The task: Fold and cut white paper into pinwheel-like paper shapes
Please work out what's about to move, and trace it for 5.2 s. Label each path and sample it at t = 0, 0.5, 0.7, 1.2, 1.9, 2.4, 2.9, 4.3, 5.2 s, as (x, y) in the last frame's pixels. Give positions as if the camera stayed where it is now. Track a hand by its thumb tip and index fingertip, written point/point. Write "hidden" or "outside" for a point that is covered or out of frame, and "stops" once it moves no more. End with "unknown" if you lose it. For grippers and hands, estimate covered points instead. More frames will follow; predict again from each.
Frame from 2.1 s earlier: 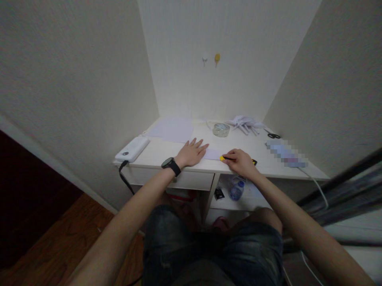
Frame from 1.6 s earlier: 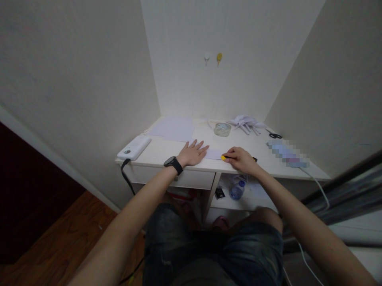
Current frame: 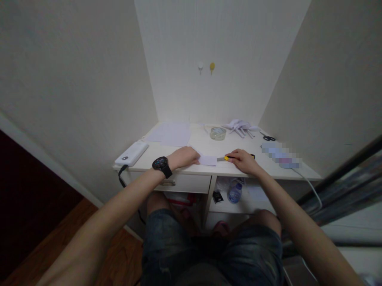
yellow and black utility knife: (236, 158) (242, 157) (244, 157) (241, 158) (234, 159) (234, 161) (232, 160) (236, 161) (246, 155)
white paper piece: (203, 160) (202, 143) (202, 135) (206, 154) (211, 155) (209, 155) (209, 155) (209, 155) (208, 158)
right hand: (229, 159)/(224, 156) (235, 155)/(235, 154) (235, 154)/(237, 156) (231, 155)/(232, 155) (225, 159)/(224, 157) (225, 162)/(223, 159) (223, 161)/(221, 158) (232, 162)/(227, 160) (239, 149)/(245, 152)

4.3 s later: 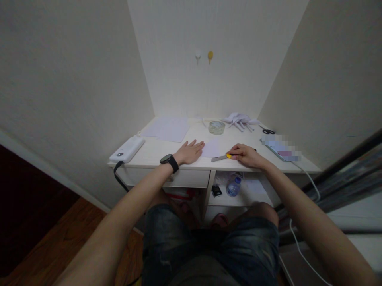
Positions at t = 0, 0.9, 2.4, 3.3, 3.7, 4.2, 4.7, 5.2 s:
yellow and black utility knife: (235, 155) (245, 149) (245, 147) (246, 146) (241, 141) (245, 143) stops
white paper piece: (208, 150) (207, 153) (218, 152) (205, 147) (207, 144) (211, 139) (212, 139) (209, 141)
white paper piece: hidden (207, 145) (182, 138) stops
right hand: (231, 156)/(226, 155) (238, 144)/(244, 146) (226, 155)/(224, 148) (245, 146)/(245, 147) (233, 137)/(233, 134) (220, 141)/(224, 141) (222, 140)/(225, 138) (220, 151)/(219, 141)

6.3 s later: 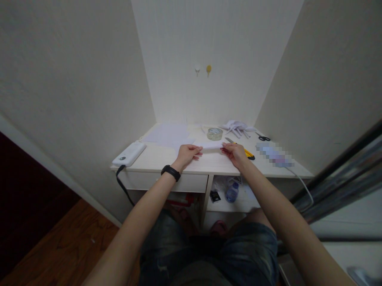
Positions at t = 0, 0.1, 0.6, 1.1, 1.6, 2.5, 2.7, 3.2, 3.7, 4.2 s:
white paper piece: (210, 146) (211, 147) (211, 153) (206, 142) (205, 151) (206, 152) (207, 152) (207, 155) stops
left hand: (204, 147)/(201, 150) (203, 146)/(201, 150) (208, 157)/(205, 152) (207, 148)/(201, 149) (199, 144)/(197, 144) (202, 150)/(202, 149) stops
right hand: (222, 145)/(226, 144) (222, 145)/(227, 144) (220, 144)/(223, 142) (211, 149)/(213, 151) (215, 151)/(217, 149) (215, 151)/(214, 148) (216, 150)/(214, 145) (215, 152)/(212, 148) (217, 154)/(214, 150) (212, 153)/(210, 149)

